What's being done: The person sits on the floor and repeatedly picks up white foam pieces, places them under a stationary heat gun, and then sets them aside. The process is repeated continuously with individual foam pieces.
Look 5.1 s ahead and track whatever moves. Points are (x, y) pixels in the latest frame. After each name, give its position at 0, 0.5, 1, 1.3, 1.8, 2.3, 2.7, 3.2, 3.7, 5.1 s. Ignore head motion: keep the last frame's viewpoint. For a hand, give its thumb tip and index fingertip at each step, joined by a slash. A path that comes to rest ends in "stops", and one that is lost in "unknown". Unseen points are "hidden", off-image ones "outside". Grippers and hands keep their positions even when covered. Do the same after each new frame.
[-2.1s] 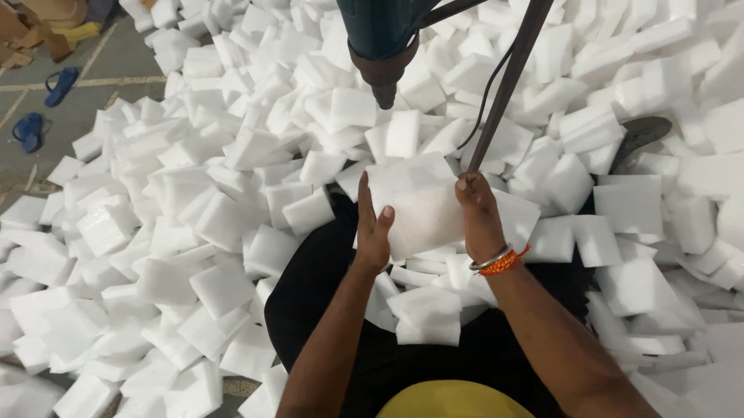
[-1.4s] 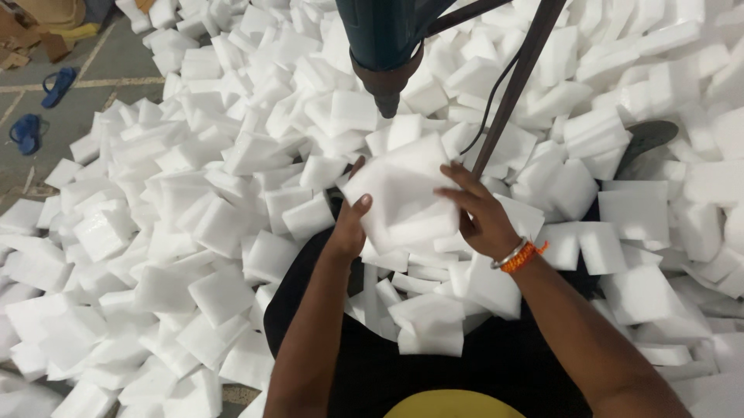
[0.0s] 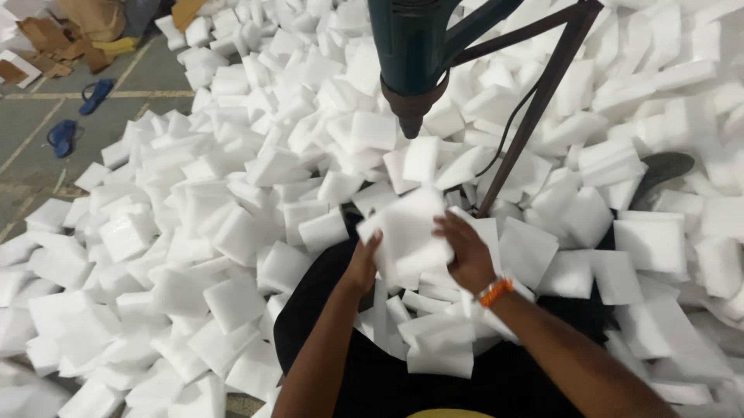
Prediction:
joined white foam corner piece: (408, 236) (73, 261) hidden hidden hidden hidden hidden hidden hidden hidden
white angled foam piece: (437, 330) (437, 330) (437, 330) (446, 339) (454, 352) (447, 363) (383, 274) (404, 280) (490, 303) (505, 343)
left hand: (382, 229)/(386, 225) (196, 356)/(184, 351) (385, 312)/(377, 290) (424, 330)/(409, 304) (444, 353)/(436, 323) (431, 361)/(428, 333) (358, 283)/(373, 277) (396, 290)/(384, 280) (470, 326)/(436, 282) (521, 415)/(513, 338)
right hand: (451, 246)/(435, 230) (453, 298)/(449, 281) (479, 312)/(495, 283) (486, 314)/(524, 291) (511, 285)/(535, 283) (510, 297)/(502, 292) (523, 288)/(504, 281) (477, 317)/(465, 297) (485, 332)/(494, 306) outside

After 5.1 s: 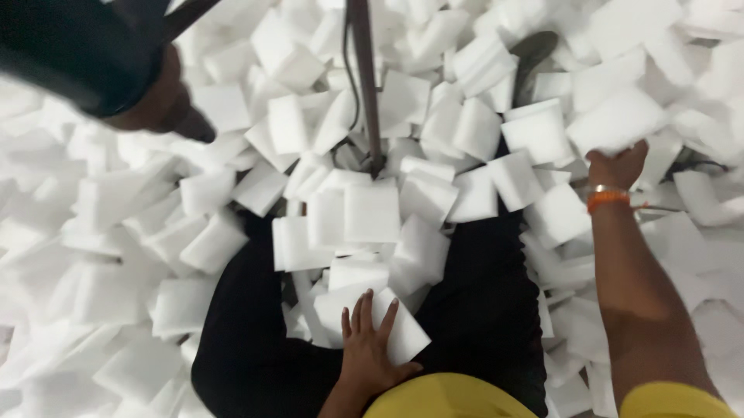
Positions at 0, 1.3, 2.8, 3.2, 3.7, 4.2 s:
white angled foam piece: (374, 320) (253, 314) (209, 211) (252, 256) (250, 275) (243, 231)
white rectangular foam piece: (616, 123) (302, 294) (247, 187) (290, 234) (294, 256) (284, 214)
left hand: (417, 369)/(392, 299) (247, 317)/(249, 270) (179, 208)/(180, 179) (243, 266)/(215, 232) (238, 294)/(226, 241) (234, 244)/(223, 211)
right hand: (585, 145)/(630, 126) (321, 299)/(322, 247) (252, 180)/(252, 146) (301, 219)/(298, 200) (307, 252)/(310, 196) (292, 205)/(301, 165)

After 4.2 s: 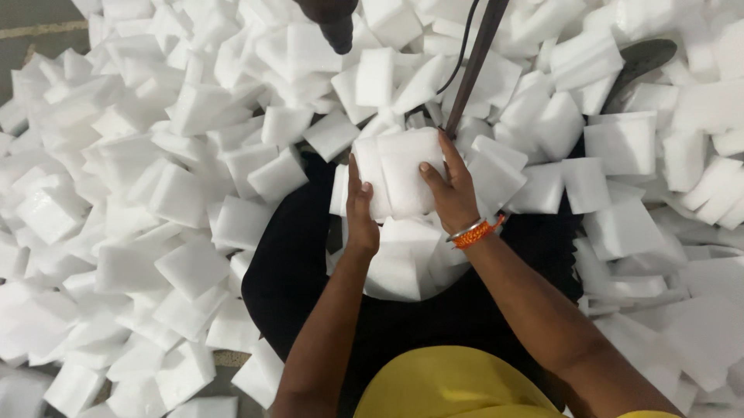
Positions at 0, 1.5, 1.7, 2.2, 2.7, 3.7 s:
white angled foam piece: (370, 178) (368, 169) (377, 193) (351, 130) (351, 99) (332, 79)
white rectangular foam piece: (412, 172) (409, 160) (418, 174) (385, 121) (381, 81) (376, 68)
left hand: (369, 182)/(354, 156) (384, 203)/(344, 149) (395, 227)/(353, 164) (341, 127)/(353, 127) (338, 82)/(344, 77) (299, 46)/(301, 51)
right hand: (422, 166)/(436, 133) (424, 147)/(426, 127) (441, 152)/(432, 142) (396, 79)/(403, 57) (387, 40)/(393, 17) (393, 47)/(402, 43)

